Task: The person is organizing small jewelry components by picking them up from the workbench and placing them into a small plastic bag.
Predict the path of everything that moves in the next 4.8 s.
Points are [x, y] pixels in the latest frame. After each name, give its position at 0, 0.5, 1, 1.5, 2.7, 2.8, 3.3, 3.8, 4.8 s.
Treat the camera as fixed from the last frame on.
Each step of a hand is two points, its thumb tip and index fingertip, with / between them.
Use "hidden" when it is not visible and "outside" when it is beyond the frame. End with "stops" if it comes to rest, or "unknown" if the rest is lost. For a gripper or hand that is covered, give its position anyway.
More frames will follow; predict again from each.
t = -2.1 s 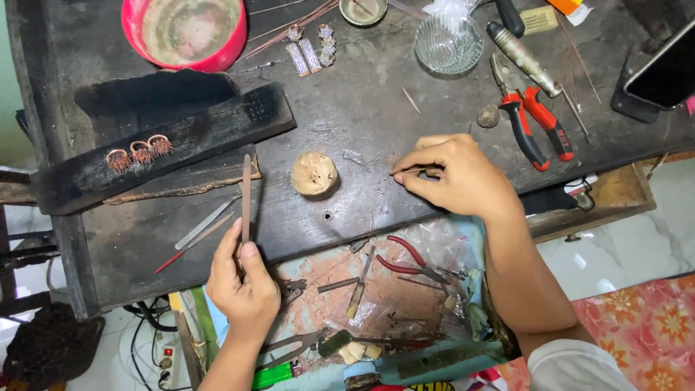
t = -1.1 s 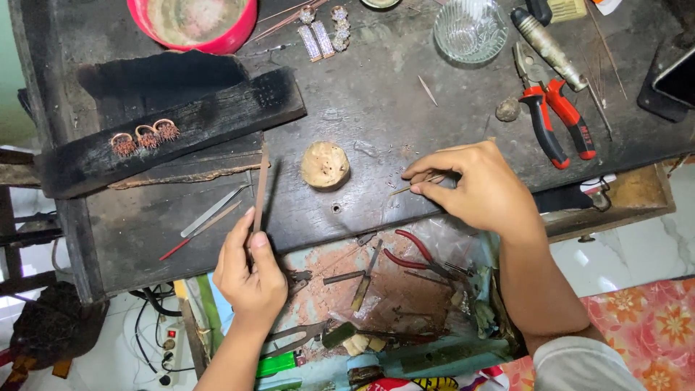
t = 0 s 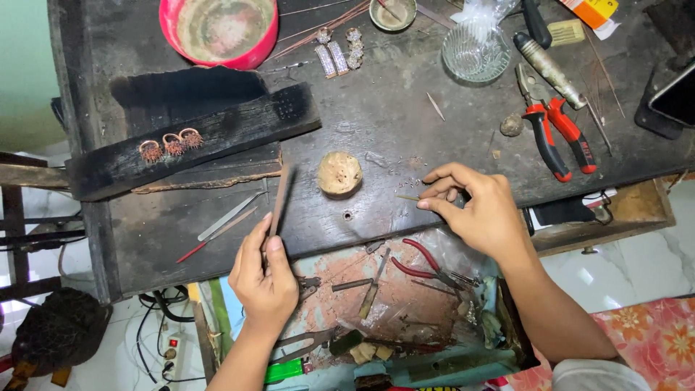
flat metal hand file: [281, 201] [279, 207] [271, 212] [306, 229] [319, 241] [320, 245] [330, 248] [332, 247] [325, 225]
thin metal pin tool: [416, 199] [413, 166] [399, 167] [325, 264] [328, 256] [326, 260] hidden hidden [345, 195]
left hand: [273, 242]/[268, 220] [273, 242]/[269, 220] [273, 239]/[269, 220] [323, 265]/[329, 258] [316, 266]/[320, 262] [317, 265]/[321, 262] [317, 264]/[324, 261] [318, 265]/[326, 260] [312, 278]/[319, 237]
right hand: [420, 202]/[426, 184] [410, 171]/[408, 165] [399, 173]/[400, 170] [336, 255]/[329, 259] [336, 261]/[329, 260] [336, 261]/[327, 262] [332, 262]/[329, 262] [336, 260]/[330, 260] [341, 193]/[344, 190]

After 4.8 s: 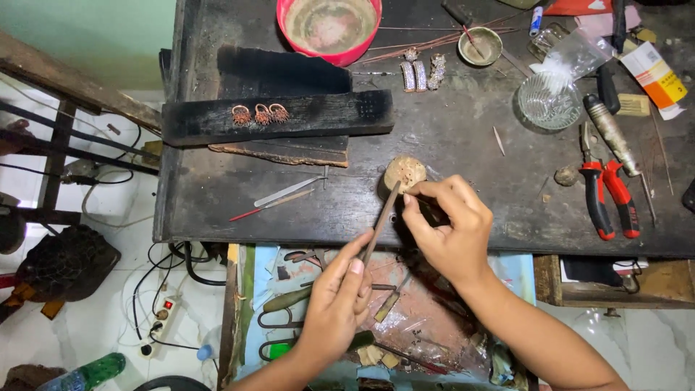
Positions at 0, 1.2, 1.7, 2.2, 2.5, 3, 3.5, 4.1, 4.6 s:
flat metal hand file: [382, 220] [403, 186] [406, 172] [409, 164] [401, 172] [406, 177] [395, 199] [400, 189] [370, 168]
left hand: [360, 265]/[372, 231] [386, 228]/[395, 198] [386, 217]/[398, 183] [389, 206]/[401, 177] [382, 213]/[395, 180] [388, 224]/[397, 194] [378, 252]/[383, 219] [381, 233]/[395, 201] [350, 201]/[356, 172]

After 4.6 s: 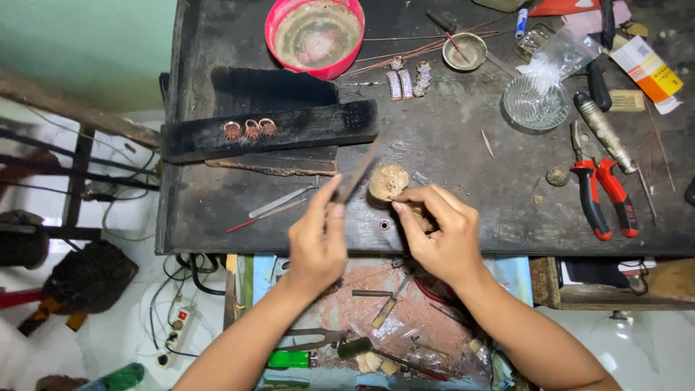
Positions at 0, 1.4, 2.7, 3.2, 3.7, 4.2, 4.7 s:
flat metal hand file: [356, 177] [443, 250] [461, 231] [435, 224] [415, 220] [410, 217] [396, 296]
thin metal pin tool: [406, 202] [526, 173] [515, 168] [488, 185] [480, 186] [482, 182] [501, 188]
left hand: [338, 209]/[343, 181] [410, 277]/[421, 258] [435, 266]/[451, 242] [419, 262]/[425, 245] [400, 250]/[403, 241] [396, 247]/[401, 239] [374, 305]/[377, 292]
right hand: [400, 201]/[396, 199] [514, 154]/[510, 141] [499, 156]/[495, 152] [469, 175]/[470, 174] [463, 174]/[462, 172] [470, 169]/[467, 162] [484, 163]/[479, 160]

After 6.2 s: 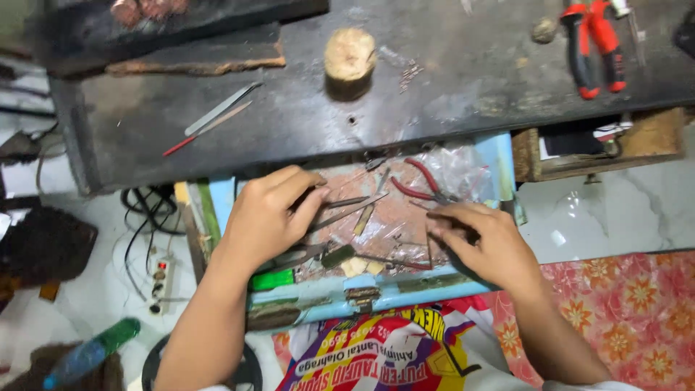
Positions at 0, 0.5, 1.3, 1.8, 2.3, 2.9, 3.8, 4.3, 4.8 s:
flat metal hand file: [345, 214] [344, 213] [335, 214] [324, 222] stops
small clear plastic bag: [443, 223] [443, 223] [431, 216] [430, 215] [431, 214] [449, 234] [398, 180] [366, 131] [376, 142]
small pliers with thin red handles: [426, 188] [402, 208] [395, 217] stops
left hand: [324, 189]/[326, 186] [342, 192]/[348, 188] [326, 192]/[325, 186] [301, 208]/[293, 214] [287, 200]/[277, 206] [315, 205]/[302, 208] [381, 190]/[387, 151] [326, 131]/[318, 90] [341, 152]/[339, 112]
right hand: [438, 236]/[433, 213] [412, 253]/[406, 227] [443, 232]/[442, 208] [436, 222]/[432, 205] [448, 222]/[445, 208] [462, 234]/[456, 212] [423, 176]/[412, 160] [402, 115]/[407, 104] [403, 118]/[407, 115]

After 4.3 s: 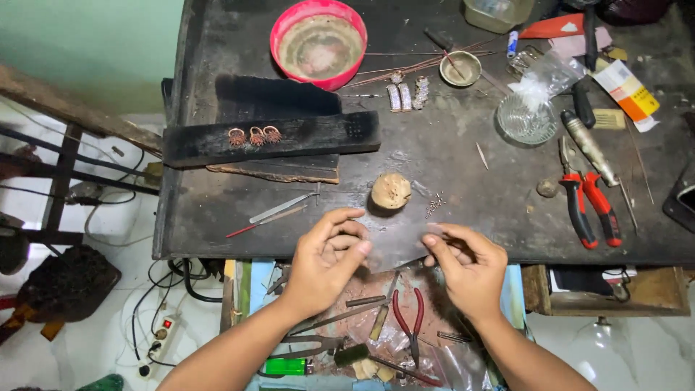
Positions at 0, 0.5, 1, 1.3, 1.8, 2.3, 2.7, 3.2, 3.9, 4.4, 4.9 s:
small clear plastic bag: [395, 243] [399, 253] [395, 249] [390, 247] [387, 233] [388, 236] [388, 234] [379, 228] [372, 230] stops
left hand: [367, 246]/[365, 214] [375, 263]/[377, 230] [370, 257]/[362, 227] [363, 247]/[354, 218] [359, 246]/[342, 203] [355, 239]/[347, 221] [365, 251]/[371, 244] [354, 244]/[359, 244] [380, 250]/[374, 238] [382, 251]/[377, 243] [380, 258]/[377, 243]
right hand: [429, 240]/[433, 232] [429, 241]/[432, 239] [428, 236]/[418, 242] [414, 247]/[410, 257] [409, 248]/[412, 228] [415, 239]/[407, 247] [416, 238]/[411, 244] [422, 240]/[415, 234] [396, 257]/[402, 242] [390, 258]/[396, 251] [392, 261]/[395, 257]

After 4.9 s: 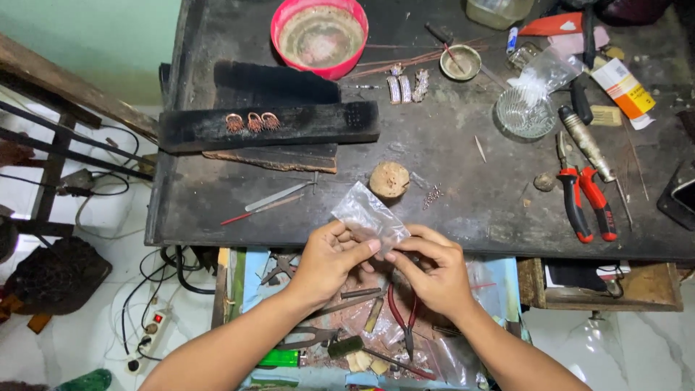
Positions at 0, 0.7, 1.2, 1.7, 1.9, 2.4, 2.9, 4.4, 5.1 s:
small clear plastic bag: [369, 218] [365, 215] [370, 220] [353, 214] [342, 206] [354, 212] [365, 220] [375, 252] [374, 252]
left hand: [376, 250]/[373, 235] [374, 241]/[371, 231] [377, 243]/[373, 238] [364, 237]/[362, 227] [353, 226]/[350, 215] [363, 240]/[353, 223] [354, 236]/[322, 186] [376, 245]/[376, 243] [384, 259]/[371, 255]
right hand: [388, 252]/[392, 248] [406, 241]/[407, 240] [396, 248]/[394, 244] [423, 240]/[419, 235] [454, 233]/[452, 233] [470, 211]/[468, 210] [397, 231]/[400, 236] [436, 203]/[444, 200] [390, 247]/[390, 247]

